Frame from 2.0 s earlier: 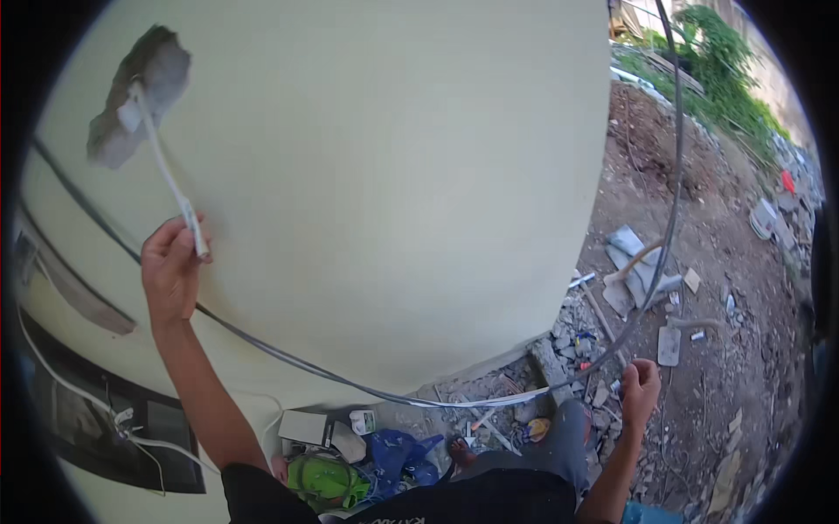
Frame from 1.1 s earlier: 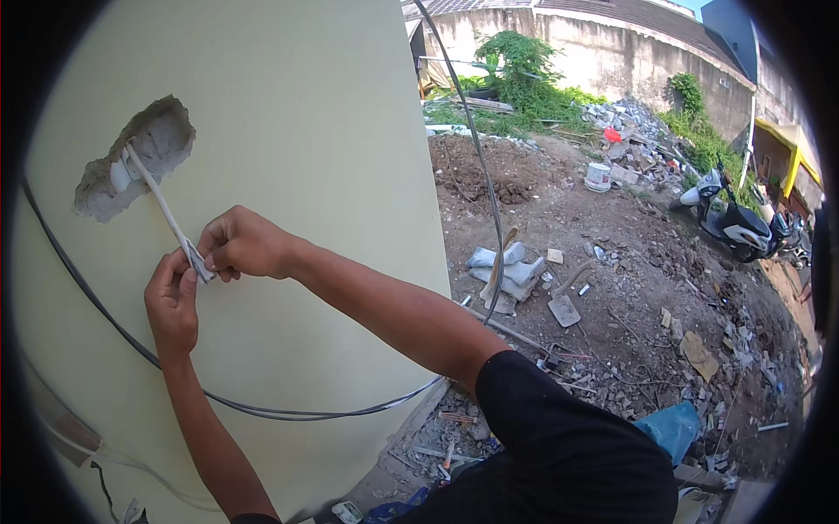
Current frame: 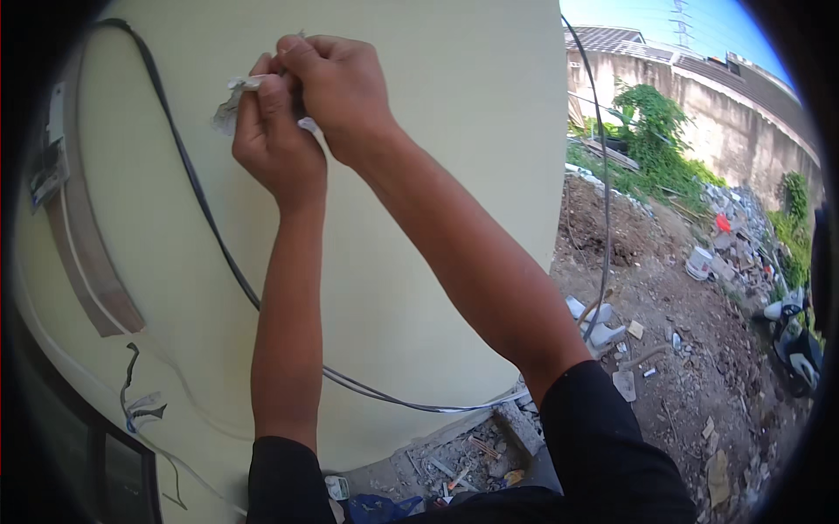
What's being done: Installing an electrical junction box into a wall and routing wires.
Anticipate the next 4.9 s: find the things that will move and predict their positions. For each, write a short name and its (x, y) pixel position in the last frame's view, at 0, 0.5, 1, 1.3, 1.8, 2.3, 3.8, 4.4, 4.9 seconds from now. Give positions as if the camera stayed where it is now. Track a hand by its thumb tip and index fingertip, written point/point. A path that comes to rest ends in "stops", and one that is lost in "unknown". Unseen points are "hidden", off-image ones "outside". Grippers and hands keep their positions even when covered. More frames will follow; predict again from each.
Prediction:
white cable sheath: (249, 85) (249, 35) (234, 36) (225, 37) (210, 39) hidden (220, 109) (221, 108) (176, 139)
grey inner cable: hidden hidden hidden hidden hidden hidden (313, 195) (355, 183) (267, 203)
left hand: (254, 81)/(265, 63) (203, 14)/(220, 20) (197, 20)/(208, 19) outside/(201, 3) (157, 21)/(171, 14) (165, 32)/(203, 22) outside/(194, 13) (229, 76)/(254, 102) (177, 114)/(210, 120)
right hand: (274, 48)/(264, 75) (255, 6)/(230, 18) outside/(223, 16) (311, 9)/(289, 31) (274, 42)/(253, 37) (278, 22)/(237, 29) (401, 209)/(387, 235) (405, 210)/(391, 185) (316, 210)/(334, 251)

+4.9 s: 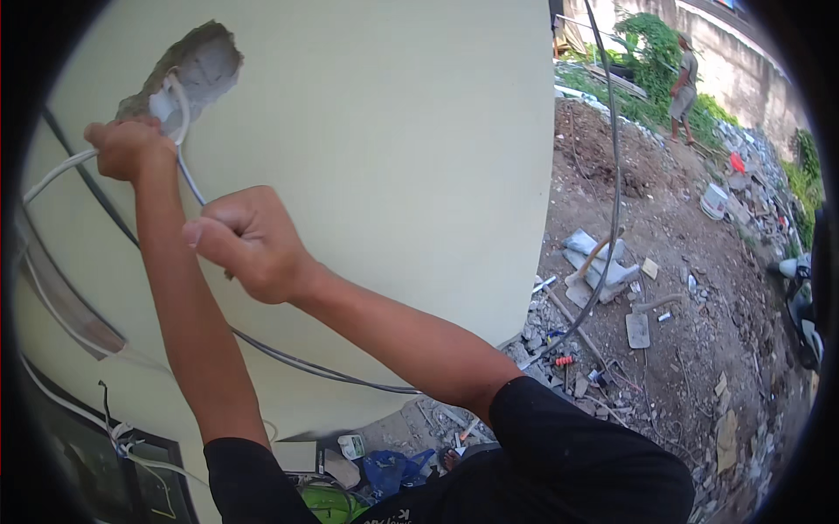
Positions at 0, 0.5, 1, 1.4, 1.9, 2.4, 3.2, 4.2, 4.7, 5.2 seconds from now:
white cable sheath: (92, 153) (116, 112) hidden (129, 88) hidden (65, 219) hidden hidden (89, 114) (89, 114)
grey inner cable: (193, 186) (156, 161) (182, 118) (168, 131) (239, 152) stops
blue and yellow pliers: hidden (544, 332) (544, 332) (544, 332) (544, 332) (544, 332) (544, 332) (576, 331) (648, 365) (547, 251)
left hand: (88, 129)/(121, 119) (117, 52)/(138, 80) unknown
right hand: (195, 204)/(242, 241) (178, 175)/(198, 240) (313, 14)/(283, 81) (209, 94)/(258, 157) (304, 225)/(309, 220) (374, 284)/(370, 263) (622, 306)/(611, 303) (583, 343)/(583, 336) (656, 374)/(666, 362) (566, 241)/(525, 259)

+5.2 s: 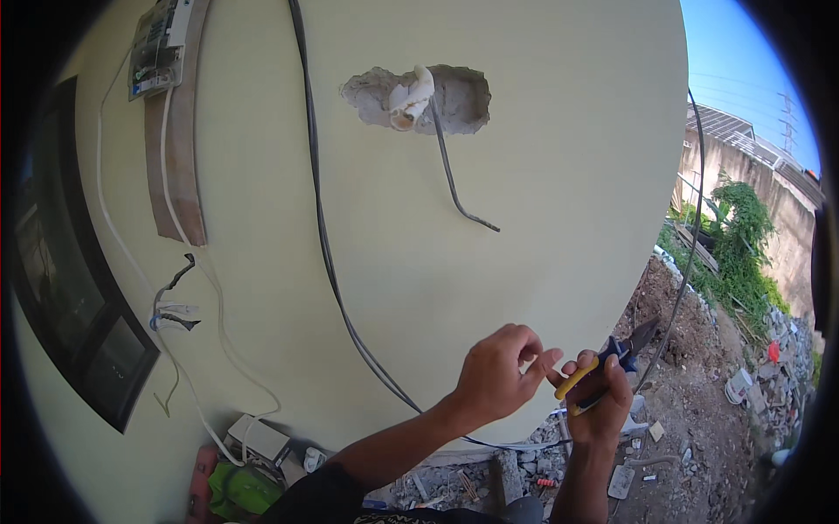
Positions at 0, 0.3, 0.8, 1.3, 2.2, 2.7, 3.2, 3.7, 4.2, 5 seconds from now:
grey inner cable: (451, 181) (450, 166) (461, 201) (462, 210) (459, 203) (460, 221) (471, 233) (459, 216) (468, 237) (459, 176)
blue and yellow pliers: (608, 359) (549, 166) (499, 111) (514, 104) (506, 123) (511, 111) (525, 102) (514, 124) (507, 104) (676, 278)
left hand: (557, 353)/(533, 352) (453, 114)/(431, 114) (464, 126)/(476, 130) (474, 126)/(477, 144) (471, 136)/(477, 150) (477, 133)/(481, 143) (486, 142)/(486, 145) (475, 145)/(478, 151) (487, 142)/(483, 149) (461, 180)/(469, 173)
right hand: (620, 359)/(589, 361) (532, 192)/(551, 195) (528, 124)/(511, 81) (530, 123)/(519, 95) (493, 150)/(493, 153) (489, 140)/(526, 151) (495, 118)/(529, 124) (486, 143)/(499, 157) (517, 136)/(529, 141) (663, 276)/(651, 293)

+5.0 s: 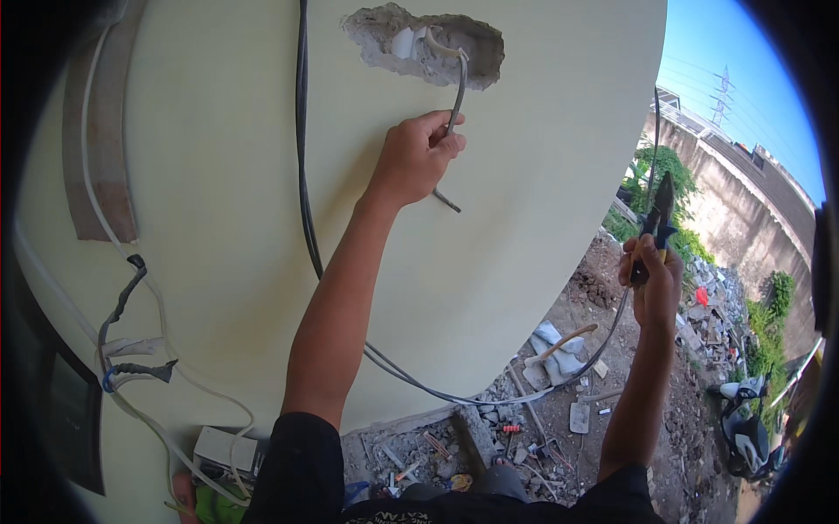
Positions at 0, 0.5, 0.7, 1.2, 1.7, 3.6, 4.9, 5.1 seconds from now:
grey inner cable: (448, 131) (424, 150) (429, 149) (413, 153) (441, 130) (507, 100) (509, 111) (477, 109)
blue and yellow pliers: (654, 233) (583, 263) (533, 209) (517, 203) (380, 121) (381, 84) (378, 88) (353, 91)
left hand: (459, 135)/(461, 128) (453, 197)/(450, 191) (467, 208)/(463, 198) (445, 81)/(439, 90) (369, 71)/(390, 83) (370, 54)/(392, 60) (369, 61)/(393, 65) (348, 62)/(373, 63)
right hand: (648, 232)/(633, 246) (552, 281)/(547, 265) (500, 225)/(501, 219) (494, 212)/(490, 236) (491, 53)/(468, 91) (443, 56)/(448, 63) (436, 34)/(439, 35) (427, 49)/(431, 53)

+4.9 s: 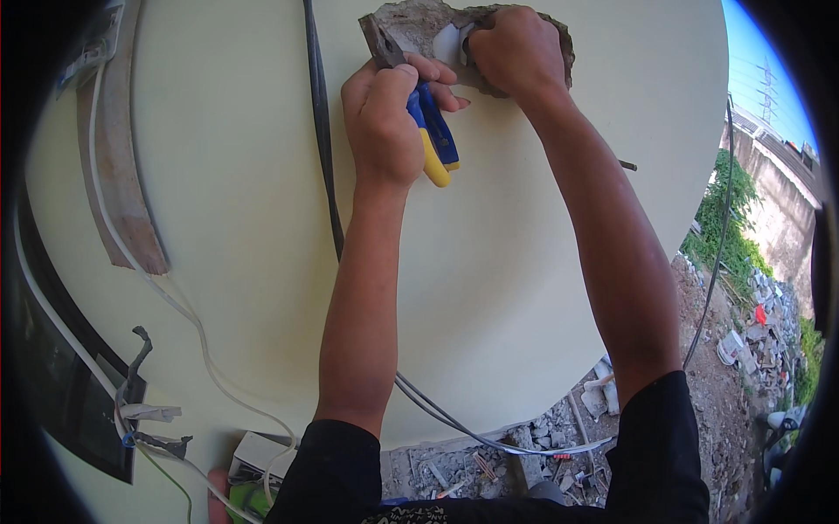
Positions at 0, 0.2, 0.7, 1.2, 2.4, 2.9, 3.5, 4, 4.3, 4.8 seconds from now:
grey inner cable: (577, 124) (540, 123) (550, 137) (542, 109) hidden hidden hidden hidden hidden hidden
blue and yellow pliers: (417, 105) (388, 111) (370, 119) (522, 496) (591, 485) (591, 487) (587, 458) (580, 451) (584, 451) (574, 465)
black junction box: hidden hidden hidden (591, 473) (591, 473) (590, 477) (597, 448) (573, 448) (563, 449) (535, 469)
left hand: (401, 73)/(432, 75) (375, 77)/(408, 75) (352, 91)/(385, 89) (523, 489)/(527, 480) (491, 490)/(489, 488) (517, 485)/(514, 481) (584, 463)/(578, 447) (554, 456)/(554, 447) (546, 452)/(546, 446) (515, 479)/(515, 472)
right hand: (483, 35)/(486, 36) (475, 53)/(481, 58) (451, 92)/(456, 91) (511, 518)/(527, 475) (575, 486)/(585, 490) (585, 485)/(586, 491) (592, 456)/(580, 453) (581, 461)/(583, 457) (584, 459)/(583, 453) (578, 470)/(582, 469)

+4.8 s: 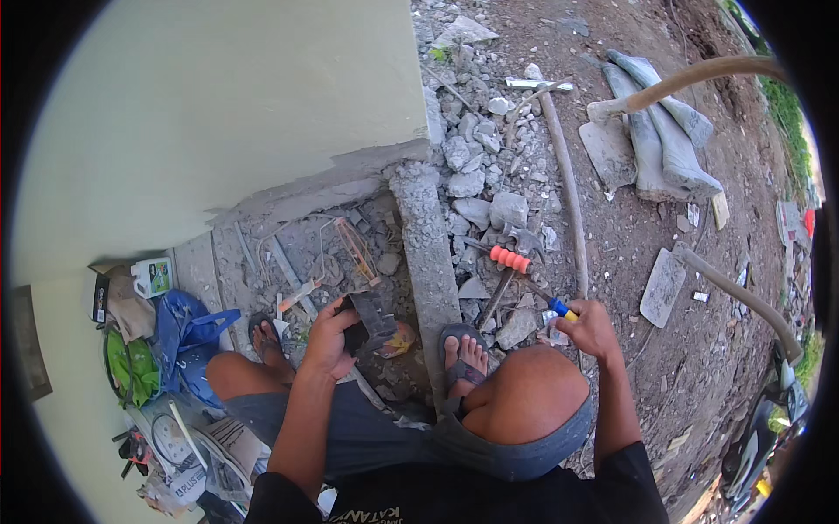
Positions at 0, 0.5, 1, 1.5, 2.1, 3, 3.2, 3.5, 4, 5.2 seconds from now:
blue and yellow pliers: (557, 307) (574, 281) (530, 270) (449, 315) (450, 318) (439, 305) (444, 322) (442, 303) (434, 310) (431, 302)
black junction box: (366, 322) (198, 403) (213, 404) (321, 330) (331, 324) (331, 327) (328, 326) (332, 323) (334, 315) (330, 312)
left hand: (364, 313)/(374, 290) (204, 400)/(197, 382) (285, 363)/(276, 342) (332, 298)/(364, 284) (365, 286)/(372, 282) (376, 282)/(386, 294) (375, 286)/(383, 290) (374, 279)/(383, 291) (370, 281)/(372, 287) (368, 284)/(369, 283)
right hand: (561, 324)/(573, 325) (582, 294)/(592, 296) (535, 296)/(533, 291) (474, 339)/(454, 333) (484, 339)/(463, 328) (479, 317)/(468, 307) (475, 343)/(464, 325) (477, 322)/(463, 311) (469, 329)/(448, 309) (471, 319)/(447, 301)

